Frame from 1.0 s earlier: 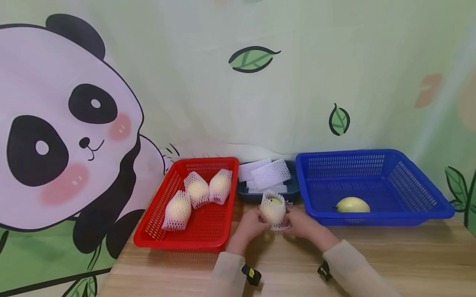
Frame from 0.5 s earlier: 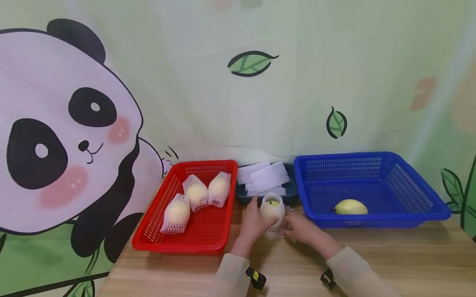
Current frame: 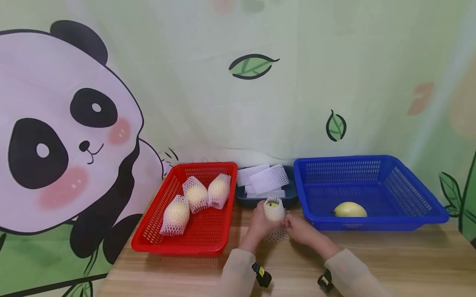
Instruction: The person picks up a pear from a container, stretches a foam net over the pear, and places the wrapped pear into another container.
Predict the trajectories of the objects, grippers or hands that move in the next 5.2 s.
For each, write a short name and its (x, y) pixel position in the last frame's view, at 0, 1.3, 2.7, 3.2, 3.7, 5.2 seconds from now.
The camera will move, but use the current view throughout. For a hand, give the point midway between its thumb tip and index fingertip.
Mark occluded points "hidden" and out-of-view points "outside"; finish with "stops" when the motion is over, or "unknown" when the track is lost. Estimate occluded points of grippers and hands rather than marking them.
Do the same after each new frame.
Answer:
yellow pear: (274, 210) (262, 190) (195, 194) (200, 217) (205, 223) (209, 221)
white foam net: (274, 217) (265, 200) (195, 201) (201, 220) (205, 225) (209, 224)
left hand: (269, 207) (256, 187) (195, 189) (204, 205) (211, 212) (213, 208)

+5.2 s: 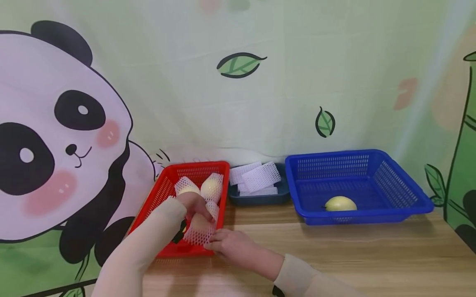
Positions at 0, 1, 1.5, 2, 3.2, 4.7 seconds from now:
yellow pear: (340, 205) (340, 205) (340, 205) (340, 205) (340, 205) (332, 194)
left hand: (205, 208) (224, 195) (266, 201) (296, 205) (305, 211) (304, 212)
right hand: (209, 243) (248, 211) (280, 174) (294, 164) (322, 190) (318, 190)

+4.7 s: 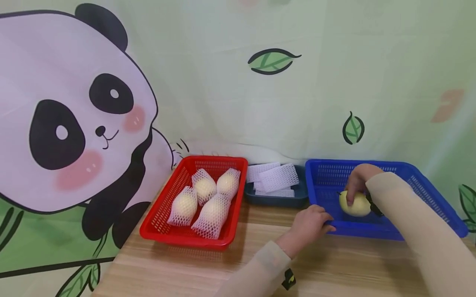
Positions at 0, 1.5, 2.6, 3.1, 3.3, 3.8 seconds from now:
yellow pear: (355, 203) (320, 175) (282, 212) (278, 216) stops
left hand: (322, 218) (312, 217) (251, 229) (251, 232) (249, 232) (242, 231)
right hand: (337, 198) (310, 167) (276, 201) (272, 206) stops

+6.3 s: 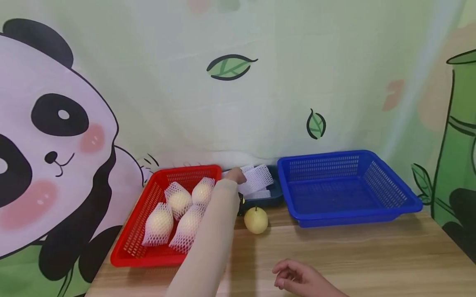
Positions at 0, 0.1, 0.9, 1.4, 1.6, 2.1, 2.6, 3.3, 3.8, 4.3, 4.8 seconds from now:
white foam net: (257, 179) (256, 178) (248, 169) (246, 172) (246, 182) (247, 183) (252, 185) (254, 189) (253, 189) (251, 210) (254, 224)
right hand: (270, 265) (270, 266) (268, 239) (263, 216) (258, 206) (248, 198) (246, 197) (252, 194) (268, 188) (259, 212) (265, 227)

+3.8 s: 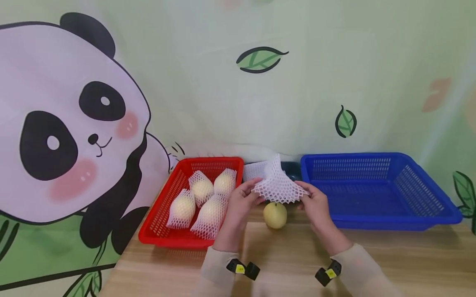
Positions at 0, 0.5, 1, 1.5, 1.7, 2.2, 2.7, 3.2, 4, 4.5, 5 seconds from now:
white foam net: (277, 183) (274, 203) (276, 217) (276, 202) (277, 203) (276, 211) (277, 212) (277, 212) (279, 212) (279, 212) (276, 210)
left hand: (257, 184) (262, 207) (261, 218) (266, 212) (266, 213) (264, 222) (265, 226) (267, 218) (272, 203) (273, 207) (270, 203)
right hand: (290, 185) (280, 207) (285, 223) (281, 209) (282, 211) (283, 219) (284, 222) (282, 224) (282, 225) (285, 224) (287, 226)

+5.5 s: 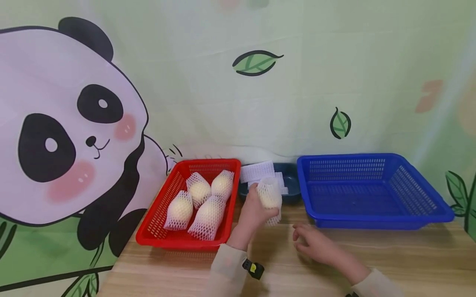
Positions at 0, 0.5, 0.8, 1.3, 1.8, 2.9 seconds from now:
yellow pear: (269, 195) (257, 186) (243, 178) (212, 167) (197, 171) (196, 189)
white foam net: (270, 199) (257, 191) (243, 183) (212, 171) (197, 173) (196, 188)
left hand: (263, 193) (252, 181) (239, 176) (210, 164) (198, 166) (199, 182)
right hand: (287, 236) (272, 232) (257, 230) (228, 236) (220, 241) (219, 238)

